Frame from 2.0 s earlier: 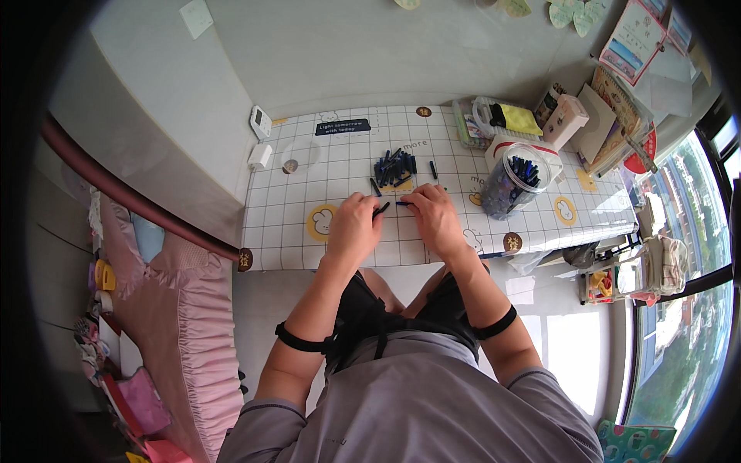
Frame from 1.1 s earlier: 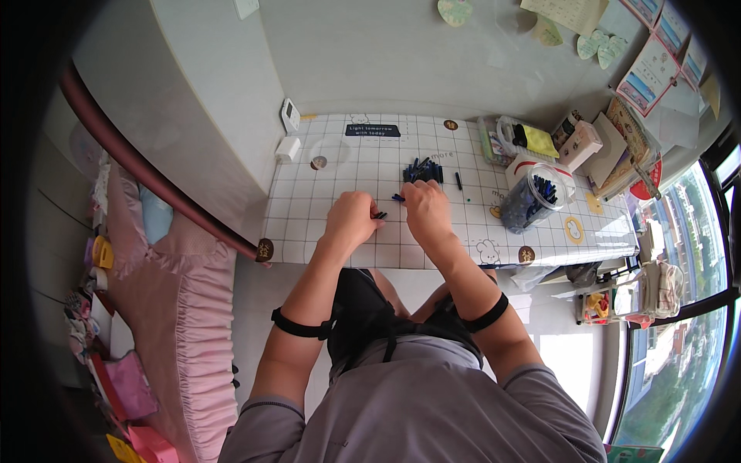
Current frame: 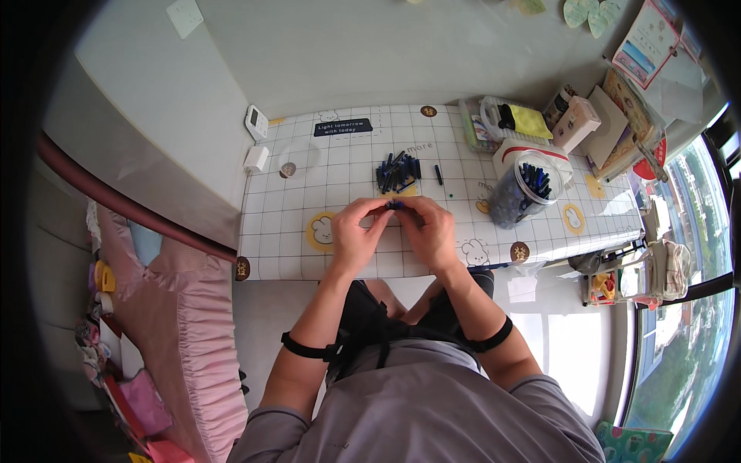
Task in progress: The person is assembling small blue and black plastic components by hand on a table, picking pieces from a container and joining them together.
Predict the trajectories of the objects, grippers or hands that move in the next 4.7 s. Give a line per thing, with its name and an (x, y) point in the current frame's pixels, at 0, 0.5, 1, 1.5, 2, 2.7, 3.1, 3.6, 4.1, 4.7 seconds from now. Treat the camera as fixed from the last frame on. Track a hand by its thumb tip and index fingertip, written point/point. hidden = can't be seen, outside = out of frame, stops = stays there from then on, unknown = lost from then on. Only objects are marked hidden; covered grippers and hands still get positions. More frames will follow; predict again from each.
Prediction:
bunch of blue and black ink cartridges: (395, 205) (396, 206) (398, 204) (401, 208) (399, 205) (421, 200) (507, 167) (519, 156) hidden hidden
left hand: (409, 208)/(407, 199) (410, 208)/(411, 196) (412, 207)/(414, 191) (414, 210)/(417, 196) (414, 206)/(416, 192) (438, 201)/(439, 189) (517, 171)/(527, 160) (533, 155)/(539, 148) (421, 137)/(427, 129) (397, 196)/(395, 169)
right hand: (421, 210)/(422, 198) (424, 212)/(423, 199) (427, 209)/(423, 191) (428, 211)/(425, 195) (425, 207)/(424, 191) (445, 206)/(453, 194) (531, 181)/(537, 166) (550, 164)/(552, 154) (507, 170)/(503, 157) (426, 201)/(429, 171)

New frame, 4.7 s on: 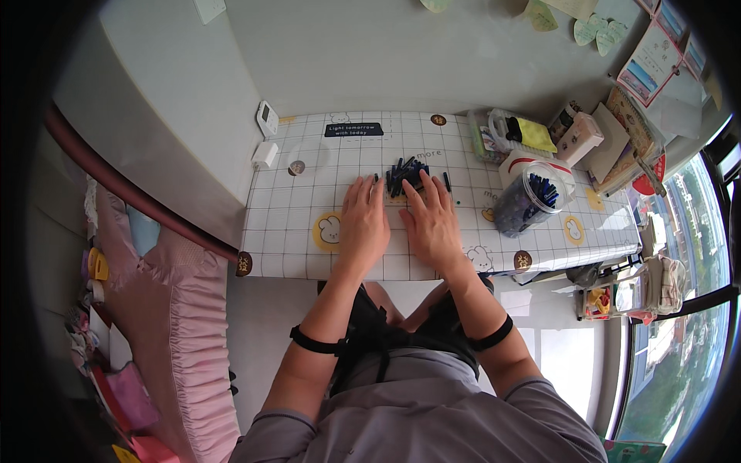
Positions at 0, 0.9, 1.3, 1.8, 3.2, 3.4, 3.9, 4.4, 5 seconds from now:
bunch of blue and black ink cartridges: hidden hidden (389, 200) (391, 204) (394, 200) (394, 200) (396, 196) (396, 197) (400, 190)
left hand: (398, 201)/(399, 175) (397, 207)/(408, 178) (397, 204)/(406, 182) (401, 209)/(406, 191) (408, 202)/(401, 199) unknown
right hand: (427, 209)/(432, 178) (416, 213)/(418, 196) (417, 212)/(417, 189) (418, 215)/(419, 195) (435, 207)/(433, 197) (437, 208)/(437, 197) (438, 199)/(433, 187) (432, 200)/(427, 191) (430, 197)/(435, 188)

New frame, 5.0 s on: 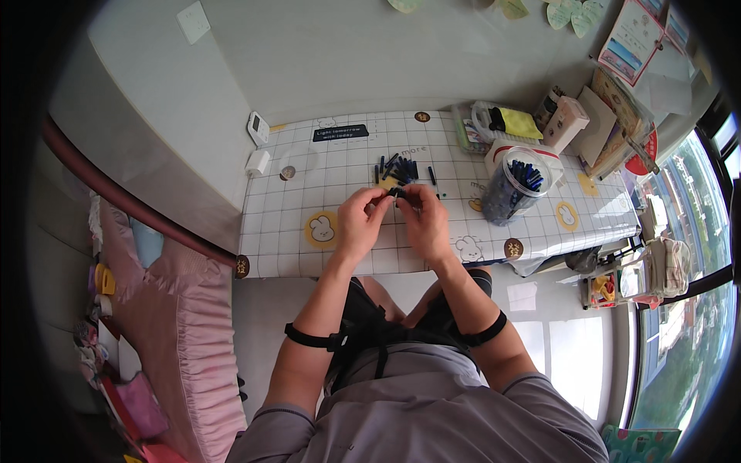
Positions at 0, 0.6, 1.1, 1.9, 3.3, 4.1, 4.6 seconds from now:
bunch of blue and black ink cartridges: (394, 192) (395, 205) (396, 204) (396, 205) (506, 160) hidden hidden
left hand: (409, 195)/(404, 189) (411, 206)/(407, 197) (410, 207)/(410, 194) (410, 205)/(412, 193) (523, 155)/(529, 147) (411, 192)/(422, 175) (425, 202)/(435, 189)
right hand: (423, 197)/(428, 188) (426, 207)/(426, 198) (424, 207)/(423, 194) (423, 205)/(422, 193) (538, 161)/(537, 152) (450, 206)/(453, 197) (443, 197)/(443, 195)

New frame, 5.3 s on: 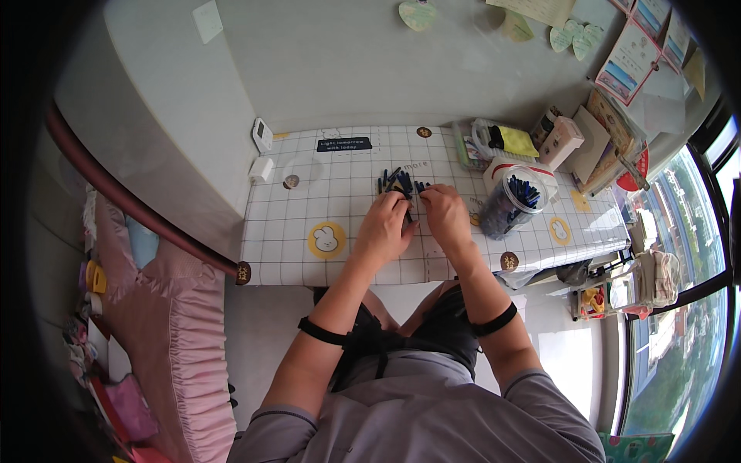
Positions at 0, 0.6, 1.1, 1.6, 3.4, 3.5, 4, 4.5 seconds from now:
bunch of blue and black ink cartridges: hidden hidden (409, 209) (408, 209) (392, 189) (389, 192) (395, 205) (395, 208)
left hand: (434, 221)/(430, 205) (422, 213)/(427, 204) (417, 207)/(417, 195) (417, 208)/(416, 199) (407, 199)/(403, 191) (406, 197)/(403, 189) (411, 209)/(409, 198) (408, 209)/(409, 196)
right hand: (449, 197)/(443, 188) (459, 188)/(454, 179) (452, 208)/(440, 202) (434, 212)/(440, 200) (423, 197)/(425, 188) (418, 199)/(422, 189) (422, 208)/(423, 198) (419, 210)/(421, 197)

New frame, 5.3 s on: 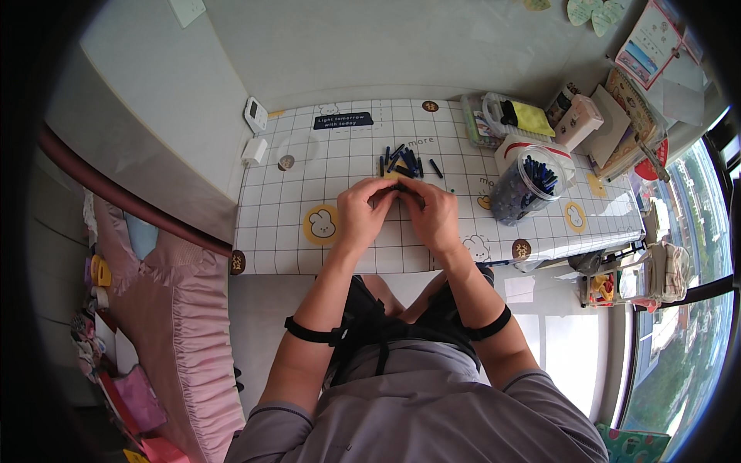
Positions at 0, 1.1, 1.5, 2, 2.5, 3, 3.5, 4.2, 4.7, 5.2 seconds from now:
bunch of blue and black ink cartridges: (399, 190) (483, 163) (532, 156) hidden hidden hidden hidden hidden hidden hidden
left hand: (413, 189)/(414, 176) (490, 162)/(504, 148) (542, 151)/(551, 145) (515, 135)/(519, 127) (410, 119)/(416, 109) (402, 181)/(404, 161) (401, 184)/(402, 174) (386, 186)/(392, 178) (412, 184)/(413, 174) (410, 185)/(408, 175)
right hand: (427, 191)/(424, 176) (512, 170)/(518, 159) (561, 164)/(567, 155) (551, 160)/(552, 151) (497, 157)/(496, 141) (423, 184)/(428, 159) (427, 188)/(430, 176) (426, 192)/(425, 182) (437, 180)/(433, 169) (436, 183)/(430, 172)

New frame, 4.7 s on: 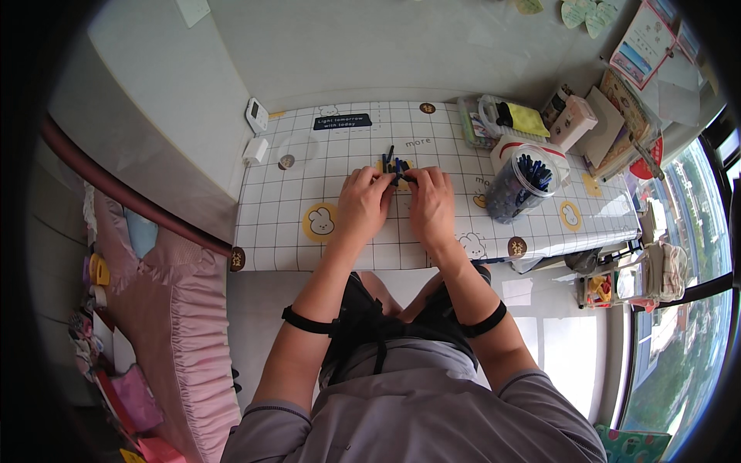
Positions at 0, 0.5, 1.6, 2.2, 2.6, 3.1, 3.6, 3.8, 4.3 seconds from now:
bunch of dark ink cartridges: (406, 178) (404, 181) (398, 188) (399, 190) (412, 193) (405, 196) (408, 197) (410, 193) (395, 185)
left hand: (410, 184)/(411, 175) (408, 185)/(406, 175) (399, 184)/(395, 177) (399, 183)/(398, 175) (398, 182)/(399, 173) (399, 193)/(399, 184) (405, 195)/(406, 187) (406, 191)/(407, 181) (407, 185)/(402, 176)
right hand: (435, 181)/(431, 170) (433, 183)/(428, 172) (429, 190)/(424, 179) (430, 189)/(423, 183) (441, 189)/(434, 183) (427, 194)/(429, 194) (433, 197)/(432, 194) (436, 193)/(432, 186) (422, 189)/(423, 175)

